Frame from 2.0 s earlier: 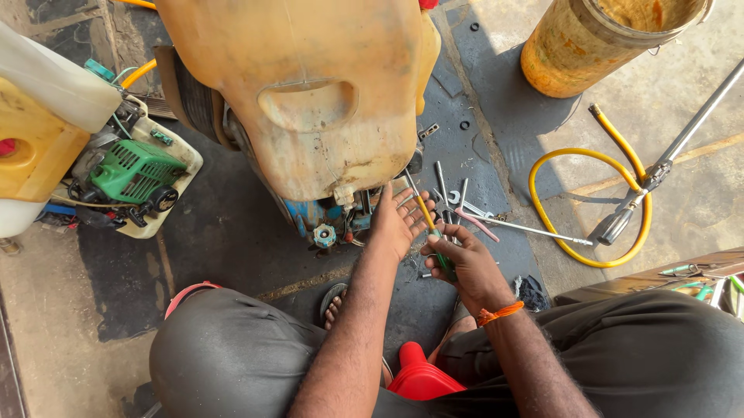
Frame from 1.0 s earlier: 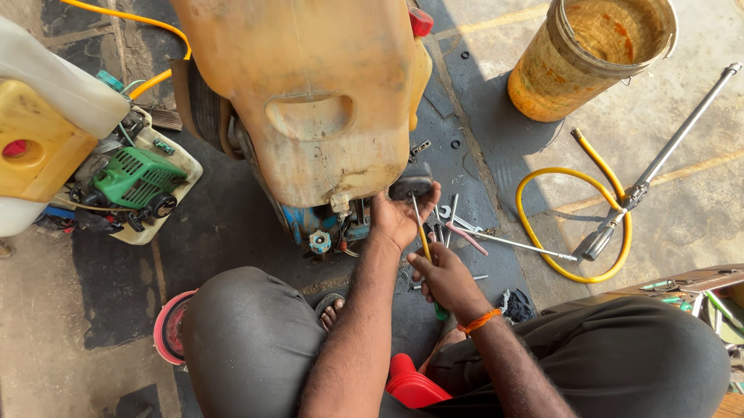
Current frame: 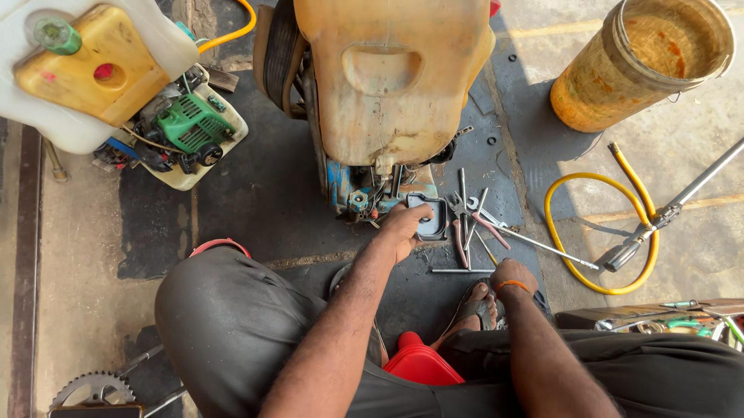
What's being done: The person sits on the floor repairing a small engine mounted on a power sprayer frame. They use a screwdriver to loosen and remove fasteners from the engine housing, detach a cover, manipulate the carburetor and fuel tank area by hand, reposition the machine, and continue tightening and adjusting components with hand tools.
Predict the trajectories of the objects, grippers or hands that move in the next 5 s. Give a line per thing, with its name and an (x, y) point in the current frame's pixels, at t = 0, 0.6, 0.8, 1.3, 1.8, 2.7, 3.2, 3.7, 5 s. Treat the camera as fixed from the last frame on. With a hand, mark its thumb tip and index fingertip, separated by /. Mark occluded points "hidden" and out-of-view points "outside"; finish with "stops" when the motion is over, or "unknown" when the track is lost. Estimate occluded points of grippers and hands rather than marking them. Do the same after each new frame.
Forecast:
black square air filter cover: (428, 217) (425, 215) (428, 208) (424, 225) (424, 226) (189, 194) (253, 359) (237, 347) hidden
round black filter insert: (443, 152) (443, 152) (449, 158) (444, 195) (426, 213) (170, 195) (249, 358) hidden hidden
left hand: (433, 210)/(435, 204) (427, 206)/(424, 204) (429, 202)/(429, 202) (424, 203)/(422, 213) (404, 186)/(422, 207) (175, 184)/(187, 175) (239, 343)/(243, 349) (257, 319)/(254, 339) outside
right hand: (502, 270)/(502, 269) (464, 190)/(478, 187) (452, 157)/(465, 155) (458, 196)/(468, 193) (441, 214)/(450, 204) unknown

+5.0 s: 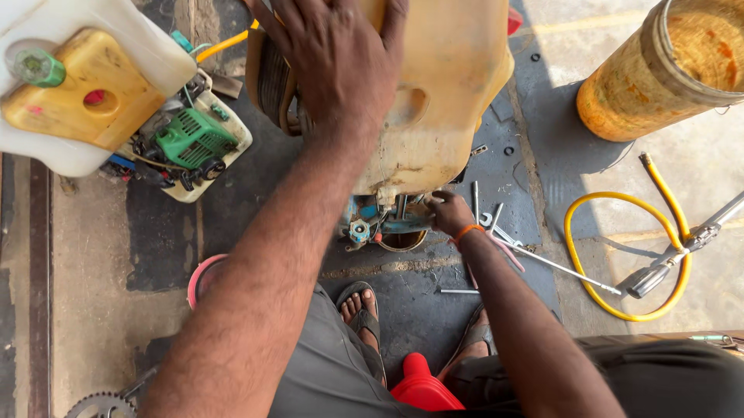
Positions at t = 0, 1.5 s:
left hand: (406, 8)/outside (422, 228)/(412, 212)

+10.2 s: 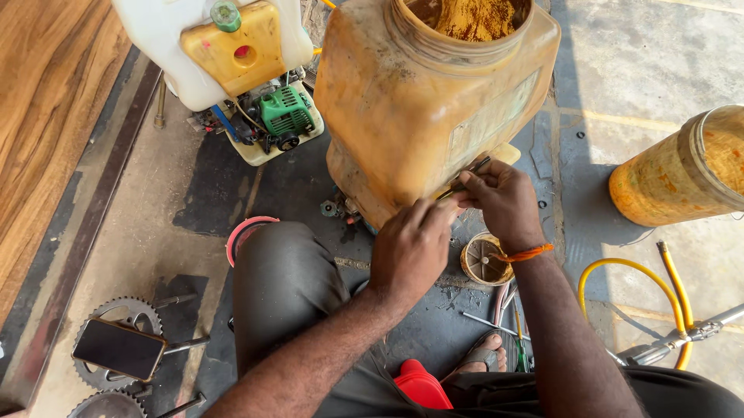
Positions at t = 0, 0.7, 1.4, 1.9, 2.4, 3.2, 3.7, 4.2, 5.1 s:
left hand: (452, 214)/(451, 194) (448, 237)/(438, 198) (445, 232)/(436, 199) (443, 235)/(438, 197) (439, 247)/(436, 192) (425, 239)/(427, 195) (407, 242)/(411, 198) (430, 241)/(424, 193) (437, 244)/(430, 189)
right hand: (467, 174)/(467, 177) (463, 175)/(485, 167) (479, 215)/(461, 183) (482, 234)/(457, 184) (476, 231)/(455, 182) (550, 223)/(547, 173) (553, 383)/(554, 364) (543, 231)/(528, 198) (479, 220)/(459, 173)

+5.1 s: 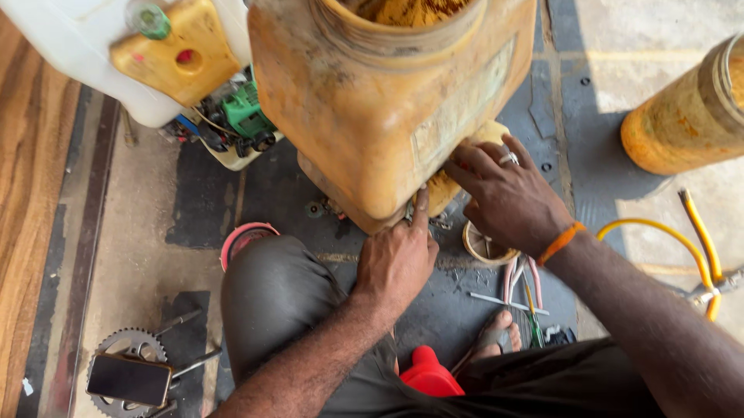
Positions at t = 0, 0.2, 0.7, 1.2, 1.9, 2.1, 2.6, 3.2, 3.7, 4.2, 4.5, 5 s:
dark blue and grey rag: (559, 337) (559, 337) (559, 337) (559, 337) outside (593, 212) (509, 203) (582, 320) (550, 259) (549, 264) (491, 208) (533, 253)
left hand: (429, 241)/(414, 182) (435, 240)/(414, 183) (444, 227)/(428, 186) (442, 257)/(440, 226) (594, 266)/(576, 215) (603, 202)/(602, 159) (521, 197)/(528, 189) (596, 311)/(613, 278) (541, 258)/(550, 229) (550, 257)/(550, 256) (498, 210)/(499, 213) (565, 253)/(563, 245)
right hand: (472, 210)/(443, 161) (472, 210)/(440, 162) (519, 187)/(507, 143) (568, 353)/(590, 324) outside (644, 285)/(631, 211) (567, 228)/(549, 171) (491, 273)/(491, 231) (487, 308)/(478, 265) (602, 223)/(537, 199) (528, 255)/(511, 218) (548, 250)/(560, 243)

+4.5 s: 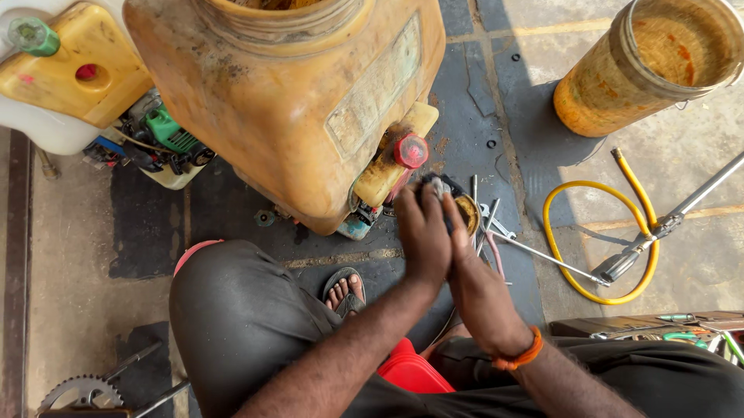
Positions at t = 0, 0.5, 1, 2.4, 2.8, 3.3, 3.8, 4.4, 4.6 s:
power sprayer with large stained orange tank: (302, 102) (302, 102) (302, 102) (319, 136) (315, 138) (310, 120) (318, 111) (311, 122) (307, 121)
dark blue and grey rag: (438, 189) (485, 228) (523, 260) stops
left hand: (437, 190)/(440, 193) (499, 221)/(499, 214) (137, 187)/(158, 182) (271, 204)/(272, 206) (276, 209)/(287, 211) (243, 235)/(257, 244) (73, 292)/(83, 283) (343, 200)/(332, 204) (334, 196)/(329, 199)
right hand: (467, 229)/(450, 195) (499, 222)/(509, 214) (434, 233)/(439, 213) (389, 212)/(374, 197) (386, 213)/(370, 197) (377, 207)/(367, 195) (376, 207)/(368, 194) (465, 213)/(467, 180) (521, 229)/(515, 194)

